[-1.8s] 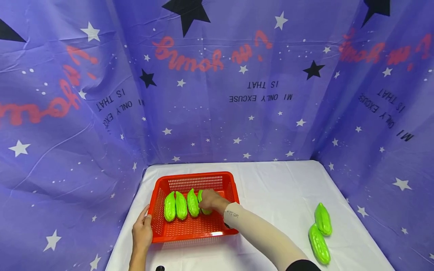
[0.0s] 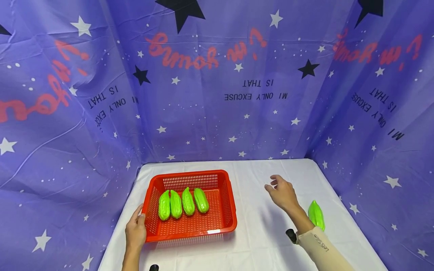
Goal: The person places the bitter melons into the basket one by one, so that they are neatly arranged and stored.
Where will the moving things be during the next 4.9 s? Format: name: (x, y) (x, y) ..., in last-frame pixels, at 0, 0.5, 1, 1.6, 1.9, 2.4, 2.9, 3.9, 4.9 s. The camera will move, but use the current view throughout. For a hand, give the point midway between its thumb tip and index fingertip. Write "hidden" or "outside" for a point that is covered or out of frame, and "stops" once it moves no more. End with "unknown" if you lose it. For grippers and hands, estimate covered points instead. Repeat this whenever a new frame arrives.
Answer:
green bitter melon: (317, 216) (316, 215) (315, 215) (316, 215) (316, 215) (308, 199) (274, 179) (215, 187) (211, 196)
right hand: (268, 182) (309, 195) (322, 211) (320, 218) (320, 218) (312, 200) (276, 179) (215, 190) (210, 203)

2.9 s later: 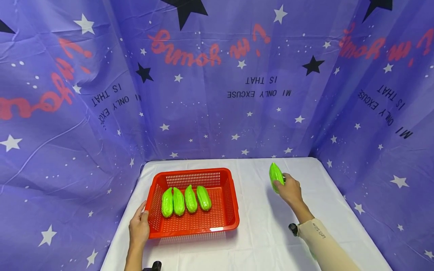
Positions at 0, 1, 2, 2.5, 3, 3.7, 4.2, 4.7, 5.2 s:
green bitter melon: (277, 178) (217, 185) (214, 194) (214, 197) stops
right hand: (279, 178) (218, 188) (213, 201) (212, 202) (210, 202) (208, 202) (209, 201) (214, 184) (240, 183)

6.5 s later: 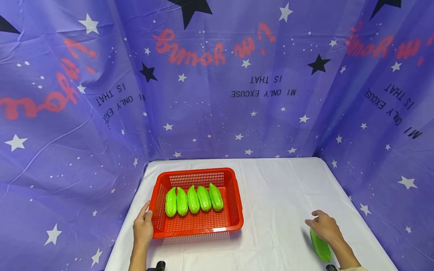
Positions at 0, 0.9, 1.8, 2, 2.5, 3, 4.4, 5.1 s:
green bitter melon: (320, 245) (320, 244) (326, 240) (328, 240) (328, 243) (324, 233) (235, 183) (221, 188)
right hand: (309, 218) (320, 233) (326, 241) (329, 244) (330, 246) (326, 236) (234, 181) (218, 191)

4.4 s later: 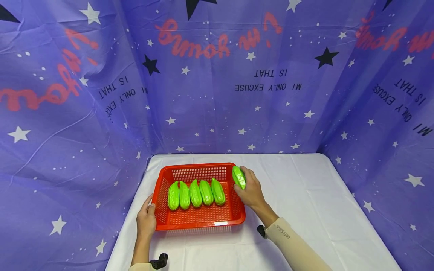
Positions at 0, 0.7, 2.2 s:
green bitter melon: (239, 178) (224, 184) hidden
right hand: (237, 176) (221, 186) (220, 192)

